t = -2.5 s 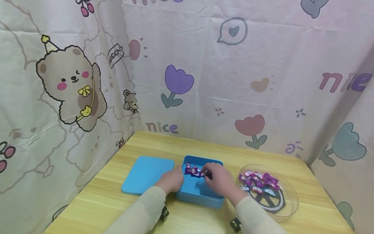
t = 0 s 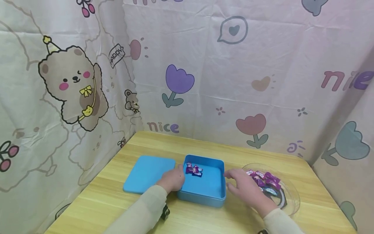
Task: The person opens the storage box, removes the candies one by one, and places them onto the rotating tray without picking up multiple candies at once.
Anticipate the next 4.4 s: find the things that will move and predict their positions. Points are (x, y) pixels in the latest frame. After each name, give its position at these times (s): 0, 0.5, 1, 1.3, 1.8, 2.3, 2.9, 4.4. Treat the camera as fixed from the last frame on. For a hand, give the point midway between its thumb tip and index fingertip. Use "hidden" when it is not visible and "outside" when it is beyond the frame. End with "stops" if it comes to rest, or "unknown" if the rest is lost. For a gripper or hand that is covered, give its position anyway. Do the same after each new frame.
purple wrapped candy: (198, 174) (198, 174) (198, 174) (196, 173) (199, 177) (202, 184) (204, 186) (260, 189)
right hand: (222, 182) (200, 178) (194, 180) (194, 182) (196, 185) (199, 188) (200, 190) (256, 193)

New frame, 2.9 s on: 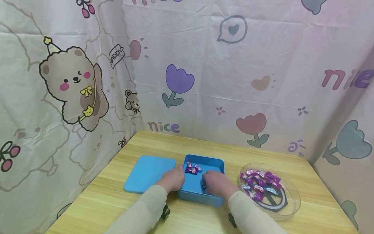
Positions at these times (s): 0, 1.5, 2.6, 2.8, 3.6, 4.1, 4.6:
purple wrapped candy: (204, 185) (261, 188) (265, 196) (265, 196) (267, 198) stops
right hand: (201, 189) (257, 192) (262, 197) (255, 192) (213, 178) (201, 173) (195, 175)

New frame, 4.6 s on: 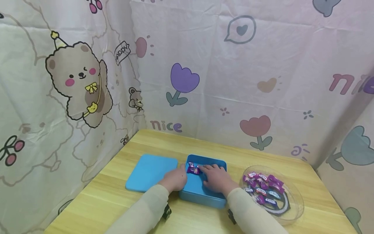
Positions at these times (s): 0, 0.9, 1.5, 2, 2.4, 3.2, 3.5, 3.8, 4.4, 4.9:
purple wrapped candy: (199, 169) (203, 176) (204, 176) (214, 172) (232, 172) (283, 180) (285, 187) (286, 188) (287, 191) (289, 194)
right hand: (197, 176) (200, 181) (200, 180) (208, 175) (227, 175) (282, 184) (285, 192) (285, 196) (275, 186) (242, 174)

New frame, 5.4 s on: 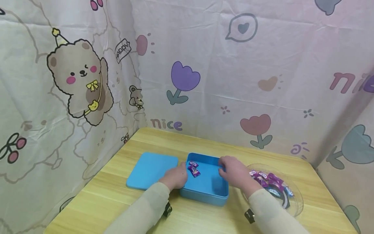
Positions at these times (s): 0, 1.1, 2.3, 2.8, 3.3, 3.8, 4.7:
purple wrapped candy: (195, 173) (194, 172) (206, 174) (233, 171) (265, 177) hidden hidden
right hand: (215, 169) (189, 175) (203, 178) (229, 174) (261, 180) (280, 194) (267, 186)

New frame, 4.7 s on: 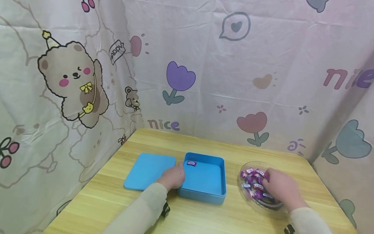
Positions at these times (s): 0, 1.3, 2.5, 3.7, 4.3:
purple wrapped candy: (191, 163) (191, 163) (191, 168) (218, 173) (254, 178)
right hand: (264, 183) (190, 170) (187, 174) (216, 177) (251, 186)

